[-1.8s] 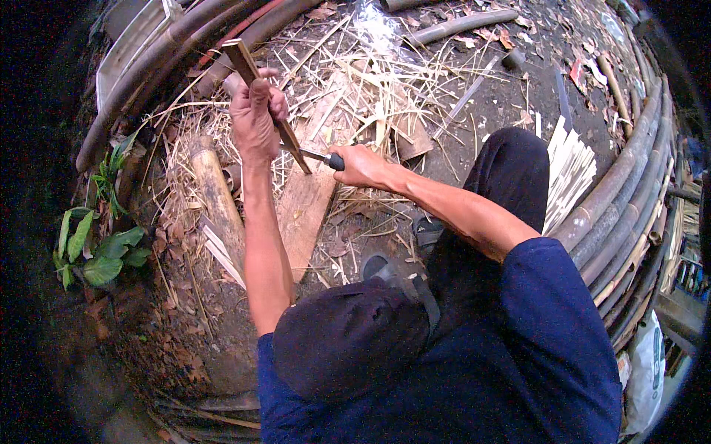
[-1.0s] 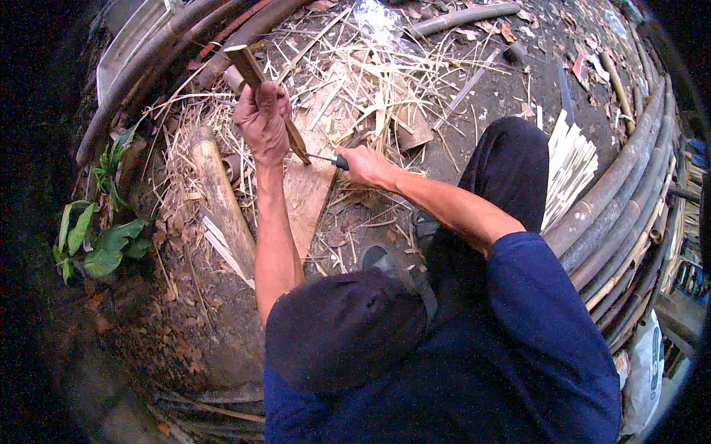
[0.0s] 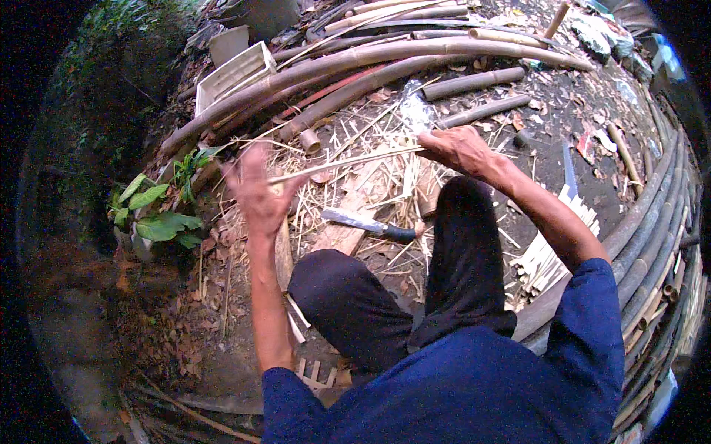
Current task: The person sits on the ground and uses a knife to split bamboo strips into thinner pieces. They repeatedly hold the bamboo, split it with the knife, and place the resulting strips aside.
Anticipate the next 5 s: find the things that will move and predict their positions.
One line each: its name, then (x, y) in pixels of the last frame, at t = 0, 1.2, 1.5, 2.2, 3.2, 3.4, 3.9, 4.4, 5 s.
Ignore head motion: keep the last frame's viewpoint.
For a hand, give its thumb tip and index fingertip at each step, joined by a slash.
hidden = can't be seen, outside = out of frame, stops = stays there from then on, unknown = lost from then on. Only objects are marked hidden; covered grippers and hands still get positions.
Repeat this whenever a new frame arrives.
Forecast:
flat bamboo strip: (344, 163) (406, 196) (411, 175) (391, 170) (390, 185) (389, 188) (407, 204) (404, 202) (360, 173)
thin bamboo offcut with a node: hidden hidden hidden hidden hidden hidden (406, 218) (409, 214) (436, 169)
left hand: (290, 175)/(265, 159) (370, 214)/(355, 221) (360, 189)/(347, 193) (323, 189)/(315, 172) (332, 196)/(324, 184) (331, 201)/(318, 191) (338, 211)/(310, 204) (336, 215)/(328, 196) (280, 203)/(277, 193)
right hand: (424, 155)/(434, 147) (467, 190)/(483, 191) (463, 171)/(478, 167) (463, 176)/(469, 158) (462, 189)/(454, 177) (465, 189)/(458, 182) (473, 199)/(480, 212) (469, 198)/(477, 203) (458, 137)/(460, 111)

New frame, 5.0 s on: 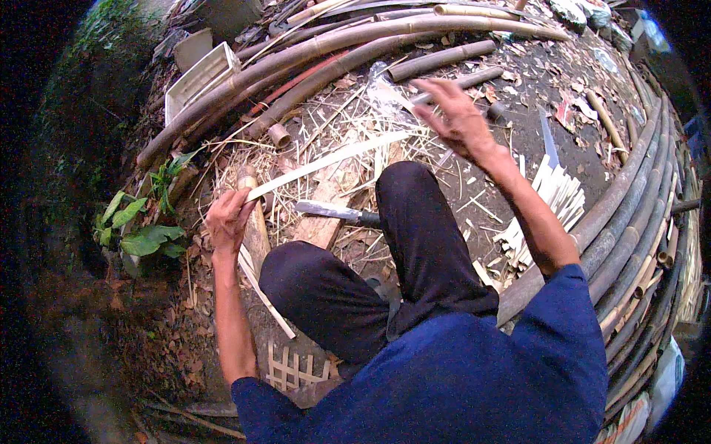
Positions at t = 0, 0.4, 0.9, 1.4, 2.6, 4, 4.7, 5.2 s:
black-handled knife: (343, 213) (343, 213) (343, 213) (343, 213) (348, 199) (342, 216) (296, 234) (337, 221)
flat bamboo strip: (328, 160) (369, 160) (544, 215) hidden hidden hidden hidden hidden
thin bamboo offcut with a node: (413, 148) (428, 116) stops
flat bamboo strip: (264, 299) (264, 299) (264, 299) (264, 299) (249, 243) (269, 217) (254, 224) (255, 217)
left hand: (251, 199)/(247, 190) (292, 181)/(289, 164) (300, 240)/(301, 232) (289, 292)/(284, 293) (230, 232)/(227, 227) (206, 232)/(224, 231) (208, 233)/(223, 233) (196, 232)/(212, 228)
right hand: (423, 112)/(423, 85) (427, 160)/(439, 156) (549, 223)/(558, 221) (375, 190)/(377, 181) (359, 230)/(366, 220) (344, 233)/(352, 234) (306, 242)/(313, 239) (345, 231)/(353, 232)

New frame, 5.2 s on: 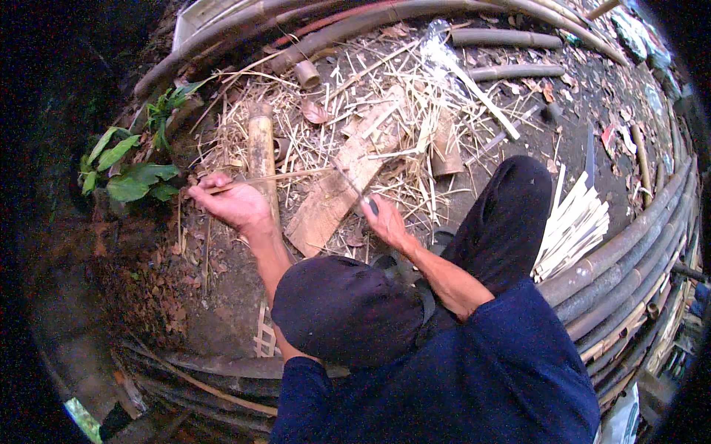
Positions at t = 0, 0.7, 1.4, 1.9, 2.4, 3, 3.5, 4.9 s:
black-handled knife: (355, 186) (278, 205) (392, 87) (366, 158) (292, 212) (276, 210) (346, 187) (332, 166)
flat bamboo strip: (267, 179) (287, 199) (288, 244) (272, 170) (261, 199) (271, 205) (274, 197) (260, 195)
left hand: (187, 193)/(208, 187) (294, 205)/(291, 202) (269, 251)/(287, 245) (279, 162)/(275, 151) (193, 206)/(197, 198) (205, 214)/(199, 207) (196, 208)/(192, 200) (269, 187)/(259, 180)
right hand: (365, 202)/(372, 203) (333, 190)/(332, 177) (397, 115)/(400, 100) (388, 195)/(397, 185) (313, 234)/(317, 224) (324, 220)/(332, 217) (355, 202)/(364, 200) (350, 194)/(357, 183)

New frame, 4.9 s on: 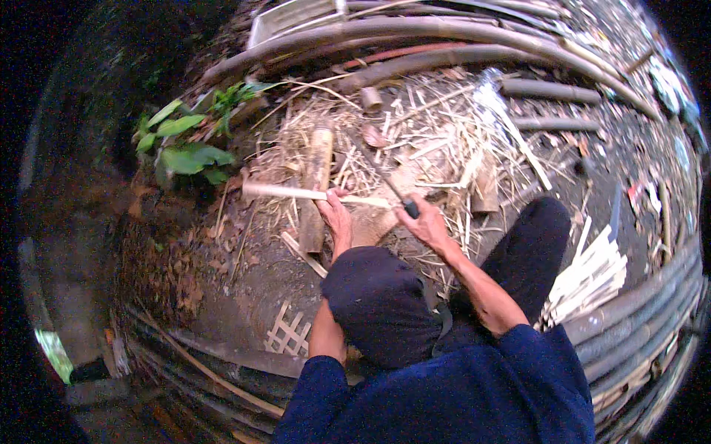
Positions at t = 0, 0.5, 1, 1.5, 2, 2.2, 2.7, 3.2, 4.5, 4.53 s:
black-handled knife: (389, 183) (422, 123) (448, 86) (437, 94) (405, 161) (405, 122) (420, 179) (381, 201) (405, 197) (405, 198)
flat bamboo strip: (318, 195) (347, 255) (338, 274) (316, 287) (337, 253) (296, 221) (336, 180) (333, 205) (326, 183) (327, 189)
left hand: (329, 189)/(321, 182) (341, 259)/(343, 248) (342, 270)/(345, 258) (325, 281)/(327, 264) (345, 253)/(350, 236) (304, 223)/(306, 218) (295, 164)/(301, 161) (277, 207)/(301, 209) (312, 182)/(320, 177) (317, 185)/(326, 181)
right hand: (401, 210)/(408, 203) (416, 145)/(419, 138) (446, 130)/(452, 119) (448, 137)/(458, 127) (412, 173)/(419, 162) (428, 160)/(434, 156) (438, 218)/(447, 211) (396, 223)/(401, 221) (419, 219)/(423, 233) (419, 219)/(423, 233)

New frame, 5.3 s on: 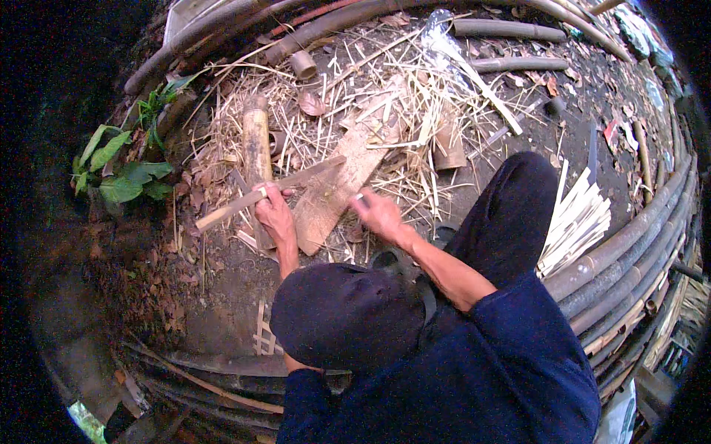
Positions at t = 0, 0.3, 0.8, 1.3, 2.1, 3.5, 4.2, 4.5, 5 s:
black-handled knife: (333, 186) (356, 161) (354, 180) (386, 132) (313, 150) (262, 173) (299, 121) (275, 129) (321, 97)
flat bamboo strip: (270, 191) (272, 180) (265, 184) (236, 145) (295, 166) (313, 172) (336, 122) (335, 125) (330, 125)
left hand: (268, 182)/(273, 183) (272, 180)/(276, 181) (272, 173)/(270, 170) (253, 157)/(252, 149) (267, 156)/(296, 153) (308, 165)/(333, 162) (346, 144)/(334, 132) (339, 155)/(329, 139) (282, 118)/(260, 103)
right hand: (359, 194)/(368, 195) (369, 192)/(378, 192) (371, 193)/(376, 192) (395, 162)/(396, 180) (398, 206)/(385, 169) (367, 229)/(350, 180) (396, 198)/(380, 147) (384, 192)/(369, 147) (370, 146)/(364, 110)

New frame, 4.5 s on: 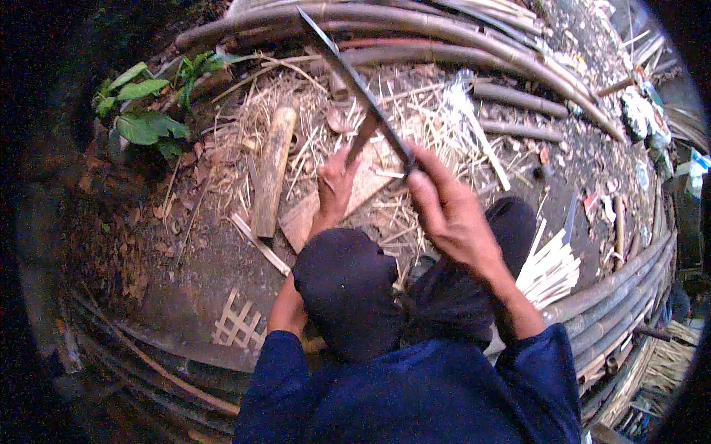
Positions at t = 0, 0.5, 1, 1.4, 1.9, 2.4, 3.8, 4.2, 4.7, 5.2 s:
black-handled knife: (367, 102) (379, 102) (379, 121) (399, 94) (403, 79) (419, 86) (373, 210) stops
flat bamboo strip: (361, 139) (370, 131) (372, 122) (385, 101) (394, 96) (403, 105) (416, 95) (487, 182) (484, 185) (521, 208)
left hand: (357, 164)/(352, 149) (342, 109)/(325, 92) (409, 86)/(373, 71) (414, 51)/(393, 64) (401, 47)/(393, 59) (405, 56)/(397, 63) (330, 42)/(299, 30) (410, 161)/(405, 153) (411, 174)/(393, 170) (392, 130)/(394, 116)
right hand: (413, 182)/(407, 149) (396, 156)/(398, 128) (389, 162)/(390, 143) (404, 130)/(406, 118) (400, 107)/(401, 86) (414, 110)/(421, 94) (501, 165)/(505, 160) (540, 216)/(547, 214) (524, 210)/(534, 216) (521, 251)/(518, 254)

